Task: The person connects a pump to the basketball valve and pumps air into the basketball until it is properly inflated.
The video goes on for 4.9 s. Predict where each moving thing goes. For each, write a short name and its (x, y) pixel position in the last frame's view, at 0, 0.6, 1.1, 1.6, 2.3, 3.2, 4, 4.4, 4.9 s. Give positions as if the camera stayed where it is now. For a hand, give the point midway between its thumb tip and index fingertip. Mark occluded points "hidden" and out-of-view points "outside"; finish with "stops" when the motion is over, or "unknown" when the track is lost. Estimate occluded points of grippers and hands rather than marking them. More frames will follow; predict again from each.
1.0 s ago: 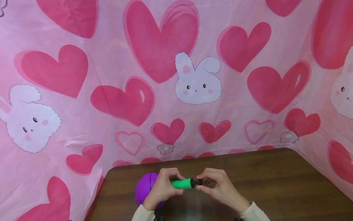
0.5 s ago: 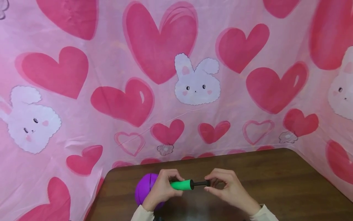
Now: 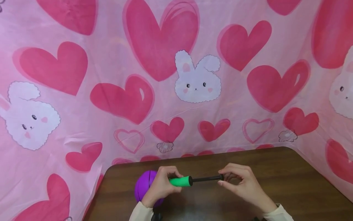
right hand: (219, 181) (217, 179) (192, 180) (193, 181) (208, 179) (218, 176) (203, 177) (189, 178) (189, 179)

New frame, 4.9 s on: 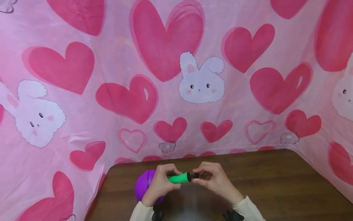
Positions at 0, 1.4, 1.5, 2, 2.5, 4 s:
right hand: (192, 179) (214, 169) (213, 169) (203, 174) (190, 179) (213, 172)

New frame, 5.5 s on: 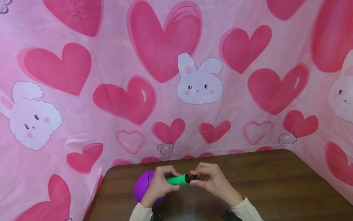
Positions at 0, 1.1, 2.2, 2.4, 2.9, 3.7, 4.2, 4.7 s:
right hand: (190, 182) (202, 176) (209, 172) (207, 172) (201, 174) (189, 180) (190, 178) (191, 177)

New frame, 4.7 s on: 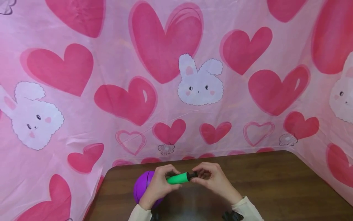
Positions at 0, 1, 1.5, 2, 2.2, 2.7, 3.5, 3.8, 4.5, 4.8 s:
green hand pump: (178, 179) (185, 175) (185, 175) (185, 177) (185, 176) (184, 176) (184, 177) (183, 177) stops
small purple basketball: (149, 189) (155, 185) stops
left hand: (182, 183) (163, 168) (162, 169) (161, 169) (161, 169) (161, 168) (161, 174) stops
right hand: (192, 178) (200, 174) (202, 176) (203, 177) (203, 177) (202, 177) (193, 182) (184, 180) (170, 180) (170, 183)

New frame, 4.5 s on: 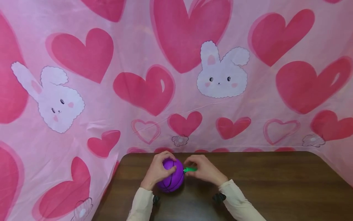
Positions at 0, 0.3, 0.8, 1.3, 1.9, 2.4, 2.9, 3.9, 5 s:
green hand pump: (195, 171) (195, 171) (197, 172) (199, 172) (202, 174) (205, 174) (222, 171) (228, 173) (229, 175)
right hand: (184, 172) (184, 175) (186, 176) (188, 177) (191, 178) (196, 177) (213, 175) (220, 178) (220, 179)

